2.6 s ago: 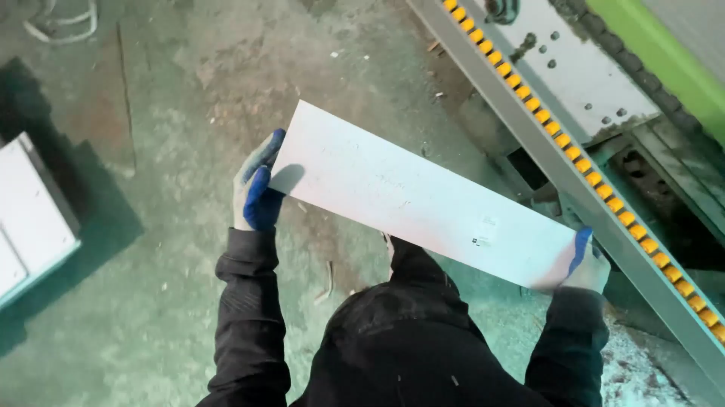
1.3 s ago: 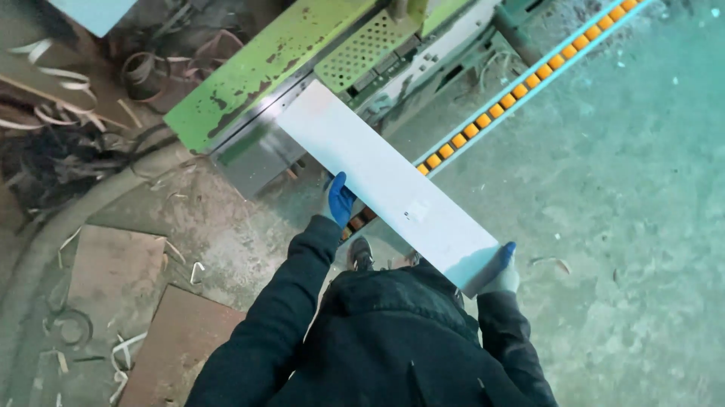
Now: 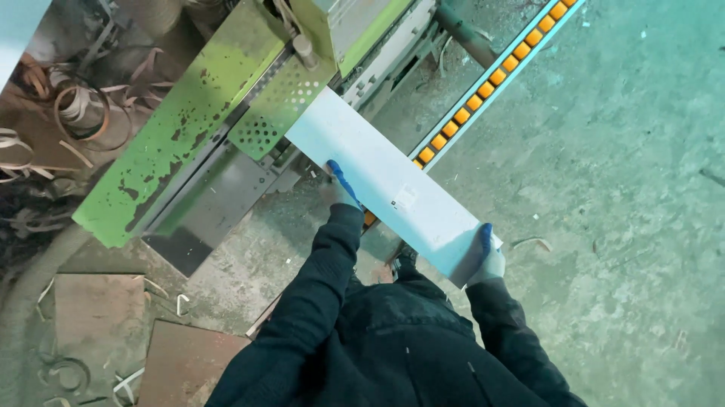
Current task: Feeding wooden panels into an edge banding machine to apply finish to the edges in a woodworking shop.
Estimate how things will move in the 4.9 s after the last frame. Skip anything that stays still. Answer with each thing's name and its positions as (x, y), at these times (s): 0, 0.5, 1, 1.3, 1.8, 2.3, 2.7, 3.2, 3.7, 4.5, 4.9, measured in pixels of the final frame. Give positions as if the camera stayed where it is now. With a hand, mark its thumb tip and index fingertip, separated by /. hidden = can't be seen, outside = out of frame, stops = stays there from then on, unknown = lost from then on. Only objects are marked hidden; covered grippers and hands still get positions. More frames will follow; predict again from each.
white rectangular panel with label: (387, 184) (418, 149) (469, 93) (493, 57) (539, 11) outside stops
left hand: (339, 170)/(340, 161) (374, 123)/(375, 121) (418, 155)/(405, 146) (431, 151)/(409, 142) (486, 99)/(469, 71) (520, 58)/(511, 18) (558, 26)/outside outside outside outside outside
right hand: (488, 224)/(484, 235) (517, 184)/(509, 196) (565, 169)/(533, 169) (567, 146)/(547, 148) (628, 100)/(604, 111) (638, 94)/(620, 109) (721, 31)/(690, 47) outside/(709, 51) outside outside outside

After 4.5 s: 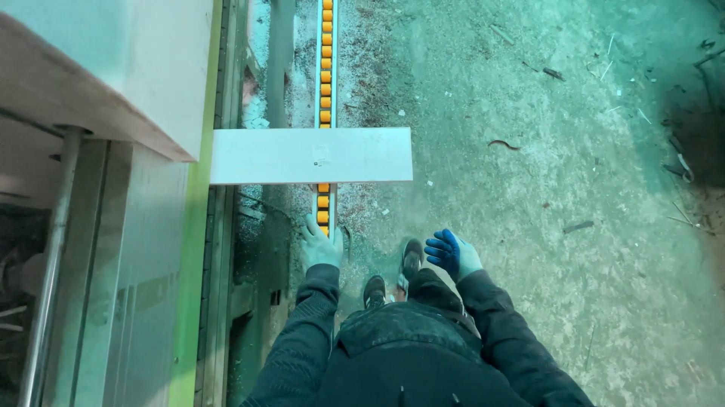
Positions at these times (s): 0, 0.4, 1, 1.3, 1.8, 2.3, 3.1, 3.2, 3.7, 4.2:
left hand: (338, 227)/(307, 215) (339, 179)/(307, 168) (341, 135)/(316, 133) (340, 105)/(314, 106) (341, 19)/(314, 22) (341, 2)/(315, 5) outside outside outside outside
right hand: (444, 229)/(433, 233) (452, 170)/(439, 180) (479, 83)/(466, 97) (464, 74)/(452, 88) outside outside outside outside outside outside

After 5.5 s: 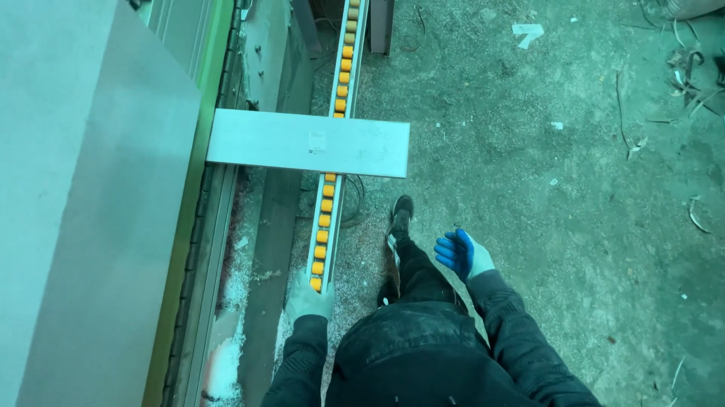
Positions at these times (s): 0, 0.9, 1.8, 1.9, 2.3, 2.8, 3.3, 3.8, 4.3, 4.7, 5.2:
white rectangular panel with label: (306, 142) (306, 142) outside outside outside outside outside outside outside outside hidden
left hand: (331, 284)/(309, 276) (353, 142)/(329, 130) outside/(325, 8) outside outside outside outside outside outside outside outside
right hand: (458, 229)/(444, 234) (466, 101)/(452, 112) (422, 11)/(429, 20) (432, 2)/(438, 11) (478, 22)/(483, 32) (553, 154)/(553, 167) (548, 328)/(542, 325) outside outside outside outside

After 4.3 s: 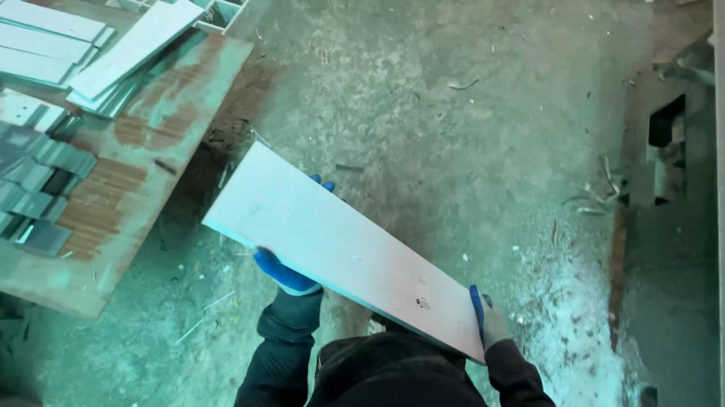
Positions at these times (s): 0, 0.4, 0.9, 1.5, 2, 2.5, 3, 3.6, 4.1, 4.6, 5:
white rectangular panel with label: (351, 256) (291, 31) outside outside outside outside outside outside outside hidden hidden
left hand: (270, 253)/(289, 187) (343, 113)/(352, 102) outside outside outside outside outside outside outside outside outside
right hand: (474, 288)/(465, 303) (401, 118)/(390, 129) outside outside outside outside outside outside outside outside outside

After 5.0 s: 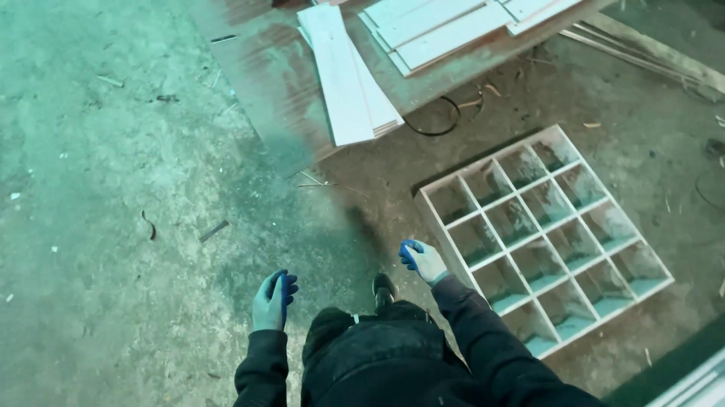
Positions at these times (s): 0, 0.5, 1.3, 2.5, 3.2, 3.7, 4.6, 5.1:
white rectangular panel with label: (341, 72) (341, 72) (340, 63) outside outside outside outside outside
left hand: (284, 275)/(287, 270) (261, 206)/(261, 205) (240, 192)/(238, 205) outside outside outside outside outside
right hand: (402, 245)/(400, 245) (343, 150)/(365, 147) (327, 119)/(360, 86) (109, 332)/(37, 336) outside outside outside outside

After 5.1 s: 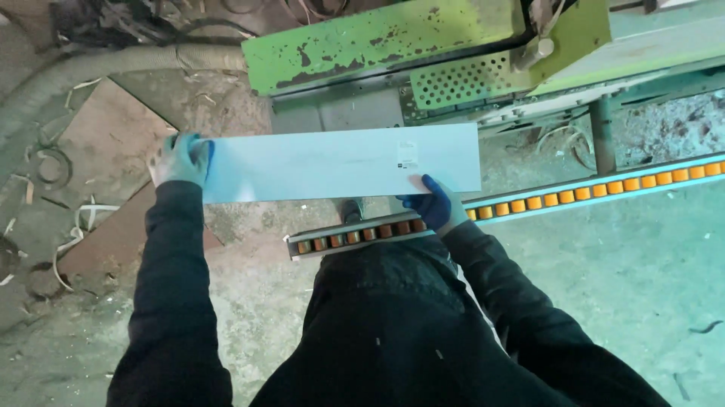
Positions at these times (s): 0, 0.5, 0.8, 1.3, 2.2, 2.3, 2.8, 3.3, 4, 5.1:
white rectangular panel with label: (334, 164) (331, 135) (327, 129) (329, 126) (386, 130) (396, 127) (464, 112) (551, 78) stops
left hand: (207, 145)/(195, 133) (219, 168)/(193, 152) (233, 178)/(186, 157) (236, 178)/(186, 164) (273, 171)/(249, 162) (282, 167)/(260, 159) (356, 148)/(335, 145) (412, 188)/(404, 170) (503, 237)/(499, 192) outside
right hand: (425, 167)/(420, 170) (424, 127)/(413, 143) (420, 150)/(415, 146) (384, 157)/(416, 129) (415, 136)/(453, 124) (427, 126)/(467, 115) (495, 124)/(528, 130) (520, 206)/(535, 199) (624, 346)/(621, 341) outside

